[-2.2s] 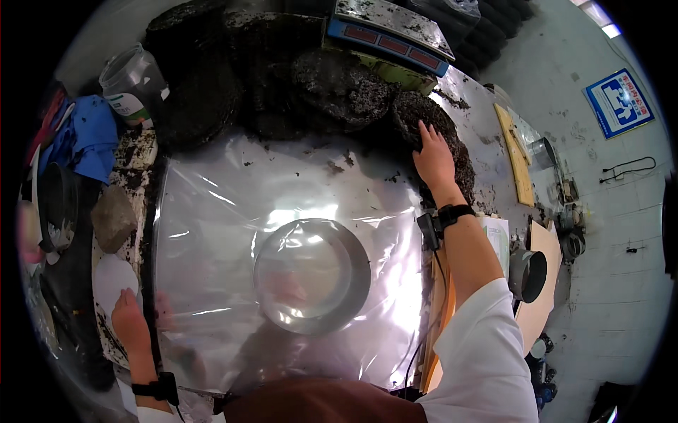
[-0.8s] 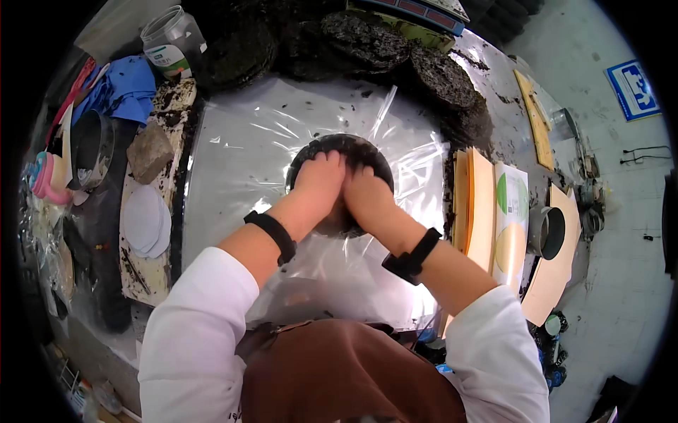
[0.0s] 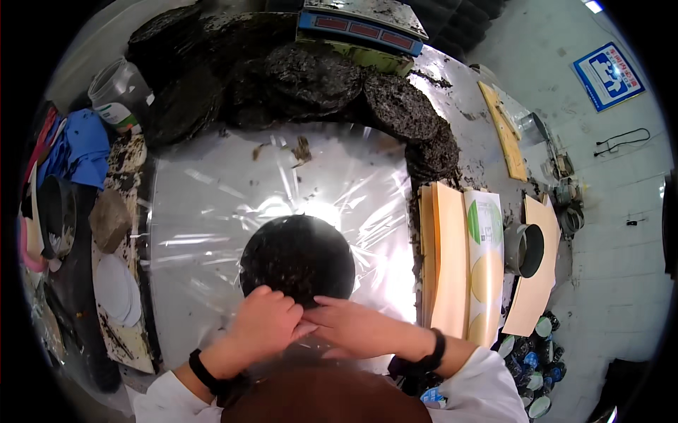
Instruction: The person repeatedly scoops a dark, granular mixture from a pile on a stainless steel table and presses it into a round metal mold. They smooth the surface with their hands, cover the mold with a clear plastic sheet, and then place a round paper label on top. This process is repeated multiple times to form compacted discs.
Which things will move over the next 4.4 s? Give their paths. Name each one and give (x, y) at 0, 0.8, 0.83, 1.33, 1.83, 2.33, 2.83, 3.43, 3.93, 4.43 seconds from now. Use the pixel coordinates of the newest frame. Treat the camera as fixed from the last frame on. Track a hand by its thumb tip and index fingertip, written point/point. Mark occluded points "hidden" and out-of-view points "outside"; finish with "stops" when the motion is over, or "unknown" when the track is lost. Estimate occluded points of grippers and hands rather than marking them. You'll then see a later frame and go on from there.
round metal ring mold: (298, 269) (293, 285) (291, 284) (288, 301) (290, 296) (291, 291) stops
dark seaweed disc: (400, 106) (438, 95) (434, 115) (291, 276) (293, 275) (297, 271) (297, 274) (292, 262) (293, 260) (293, 268)
clear plastic sheet: (286, 254) (284, 264) (283, 265) (282, 266) (282, 266) (282, 266) (282, 266) (282, 266) (282, 266) (275, 277)
left hand: (307, 333)/(288, 321) (283, 255)/(278, 223) (272, 241)/(270, 215) (252, 254)/(247, 212) (255, 244)/(256, 212) (273, 237)/(274, 215) (279, 242)/(281, 227) (163, 302)/(135, 275) (275, 374)/(288, 369) (285, 402)/(291, 373)
right hand: (325, 332)/(307, 315) (448, 161)/(458, 115) (446, 182)/(457, 133) (329, 321)/(294, 310) (274, 308)/(259, 254) (274, 302)/(262, 254) (276, 299)/(267, 257) (270, 291)/(257, 251) (273, 285)/(260, 249) (270, 295)/(260, 255)

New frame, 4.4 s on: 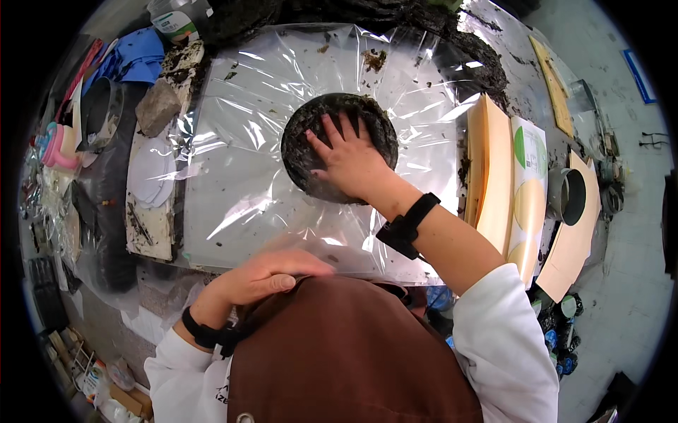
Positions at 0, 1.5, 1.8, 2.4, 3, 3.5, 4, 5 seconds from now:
round metal ring mold: (339, 148) (330, 148) (327, 149) (322, 135) (329, 139) stops
dark seaweed disc: (340, 147) (332, 149) (329, 151) (326, 146) (328, 145) (325, 152) (325, 151) hidden
clear plastic sheet: (320, 154) (364, 143) (366, 129) (331, 161) (324, 152) (317, 161) (319, 164) (347, 157)
round green and white label: hidden hidden hidden hidden (524, 127) (530, 148) (528, 142) (296, 120)
left hand: (305, 280)/(319, 253) (337, 159)/(345, 136) (345, 160)/(346, 127) (333, 172)/(321, 132) (318, 161)/(318, 122) (318, 168)/(318, 126) (321, 168)/(322, 125) (340, 168)/(329, 140)
right hand: (312, 173)/(309, 132) (339, 241)/(328, 194) (391, 196)/(397, 160) (335, 149)/(322, 130) (338, 188)/(326, 153) (515, 168)/(516, 167) (511, 158)/(524, 162) (318, 145)/(336, 98)

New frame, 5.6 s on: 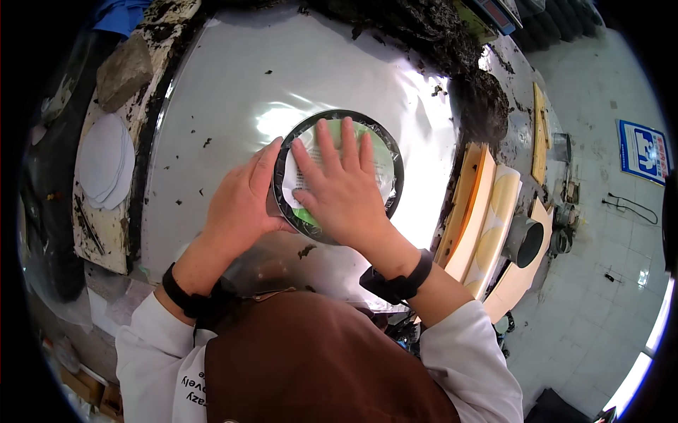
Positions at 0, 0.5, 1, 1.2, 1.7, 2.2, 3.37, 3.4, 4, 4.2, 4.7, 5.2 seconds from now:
round metal ring mold: (338, 177) (373, 190) (432, 288) (439, 274) (388, 260) (390, 315) (354, 162) stops
dark seaweed disc: (482, 108) (482, 108) (482, 108) (482, 108) (482, 108) (482, 108) (482, 108) (482, 108) (486, 99) (487, 101) (534, 112) (522, 137)
clear plastic sheet: (338, 177) (366, 179) outside hidden hidden hidden hidden hidden hidden hidden hidden hidden
clear plastic sheet: (305, 148) (305, 148) (305, 148) (305, 148) (294, 164) (313, 141) (315, 154) stops
round green and white label: (338, 178) (388, 213) outside hidden hidden hidden hidden hidden hidden hidden hidden hidden
white paper circle: hidden hidden hidden hidden hidden hidden (112, 157) (112, 157) (102, 164) (104, 157) (113, 153) (405, 194)
left hand: (293, 222)/(278, 141) (343, 166)/(348, 145) (376, 309)/(376, 265) (294, 277)/(313, 248) (271, 259)/(278, 250) (362, 126)/(347, 126) (289, 219)/(278, 156) (275, 214)/(255, 148) (118, 198)/(108, 172) (121, 190)/(115, 163) (91, 157)/(90, 142) (344, 179)/(360, 168)
right hand: (296, 194)/(300, 140) (317, 197)/(311, 161) (472, 235)/(450, 261) (453, 201)/(442, 236) (396, 279)/(395, 258) (373, 340)/(375, 340) (381, 282)/(386, 242) (395, 266)/(402, 223) (466, 121)/(482, 100) (469, 117)/(484, 97) (521, 163)/(537, 132) (503, 205)/(534, 177)

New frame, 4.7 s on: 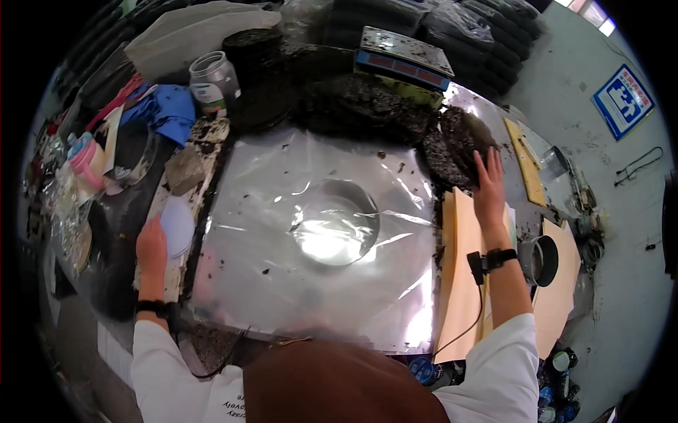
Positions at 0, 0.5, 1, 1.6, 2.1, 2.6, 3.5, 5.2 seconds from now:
round metal ring mold: (336, 222) (336, 222) (336, 222) (336, 222) (337, 220) (340, 207) hidden (333, 238)
dark seaweed disc: (467, 137) (413, 153) (336, 217) (338, 232) (333, 227) (337, 219) hidden hidden
dark seaweed disc: (446, 163) (446, 163) (446, 163) (446, 163) (446, 163) (452, 159) (336, 217) (343, 224)
clear plastic sheet: (320, 235) (320, 235) (320, 235) (322, 237) (330, 218) (332, 210) (320, 238) (320, 238)
white paper circle: (176, 225) (334, 211) hidden hidden hidden hidden hidden hidden
left hand: (157, 225)/(156, 215) (326, 231)/(333, 222) (321, 245)/(325, 198) (317, 248)/(331, 208) (347, 284)/(329, 275) (346, 262)/(347, 238) (304, 206)/(299, 182) (290, 223)/(288, 183)
right hand: (482, 185)/(475, 151) (445, 213)/(426, 172) (357, 258)/(334, 237) (347, 238)/(344, 218) (349, 199)/(340, 192) (460, 177)/(460, 155) (370, 222)/(388, 188) (320, 242)/(314, 213)

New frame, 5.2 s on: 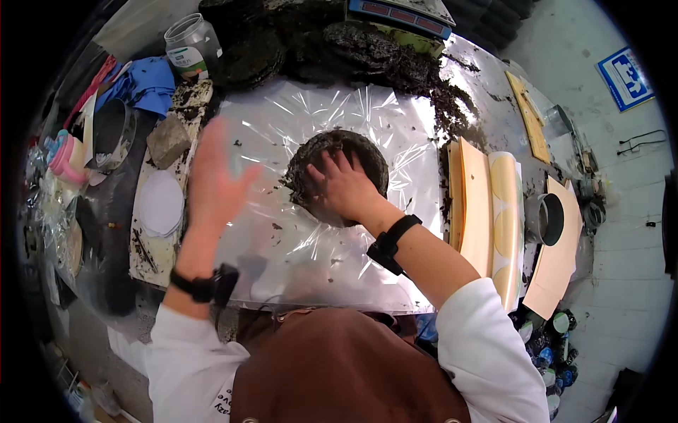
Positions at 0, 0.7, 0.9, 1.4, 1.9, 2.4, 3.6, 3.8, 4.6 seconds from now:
round metal ring mold: (338, 179) (338, 179) (338, 179) (338, 200) (350, 197) (344, 185) (351, 191) (355, 196) (350, 197)
dark seaweed disc: (338, 178) (340, 195) (339, 195) (337, 202) (340, 199) (338, 203) (340, 189) (335, 189) (328, 188)
clear plastic sheet: (326, 198) (324, 205) (349, 197) (365, 198) (361, 180) (347, 174) (348, 187) (345, 190) (340, 189)
yellow label backing sheet: (504, 227) (504, 227) (504, 227) (504, 227) (504, 227) (504, 227) (504, 227) (504, 227) (463, 234)
left hand: (281, 183)/(275, 139) (333, 221)/(294, 158) (341, 215)/(343, 202) (335, 208)/(337, 202) (351, 216)/(352, 184) (354, 211)/(349, 195) (328, 203)/(327, 184) (333, 203)/(326, 185) (323, 200)/(319, 180)
right hand: (315, 199)/(306, 168) (323, 217)/(311, 187) (322, 223)/(307, 196) (406, 231)/(412, 202) (346, 262)/(342, 228) (360, 175)/(346, 138) (352, 213)/(345, 184) (496, 247)/(513, 238) (452, 283)/(452, 271)

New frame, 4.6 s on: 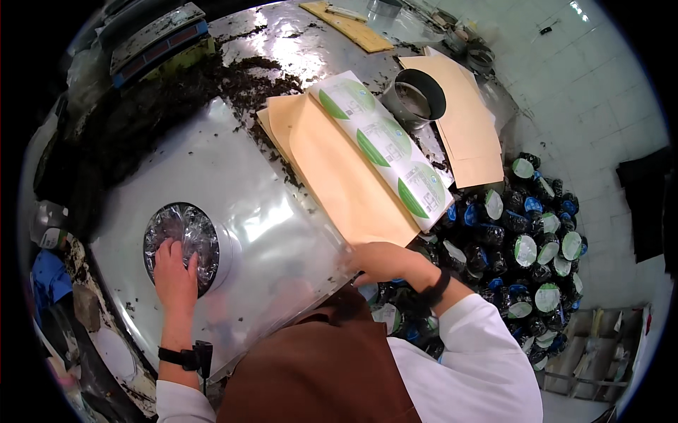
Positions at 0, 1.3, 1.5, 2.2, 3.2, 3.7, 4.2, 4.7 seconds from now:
round metal ring mold: (186, 250) (189, 251) (190, 247) (192, 246) (200, 242) (337, 253) (292, 231) (245, 248)
dark seaweed disc: (181, 249) (191, 250) hidden hidden hidden (499, 298) hidden hidden
clear plastic sheet: (183, 244) (191, 246) (192, 245) hidden (200, 236) (499, 298) hidden hidden
round green and white label: (421, 190) (308, 103) (188, 243) hidden (195, 237) (494, 314) hidden hidden
yellow label backing sheet: (344, 180) (313, 173) stops
sheet of green and white labels: (381, 148) (368, 131) (380, 143) stops
left hand: (193, 256)/(178, 243) (205, 258)/(190, 249) (203, 251)/(196, 233) (204, 296)/(193, 272) (190, 251)/(182, 231) (218, 321)/(226, 306) unknown
right hand: (364, 234)/(360, 220) (334, 144)/(317, 124) (223, 268)/(197, 273) unknown

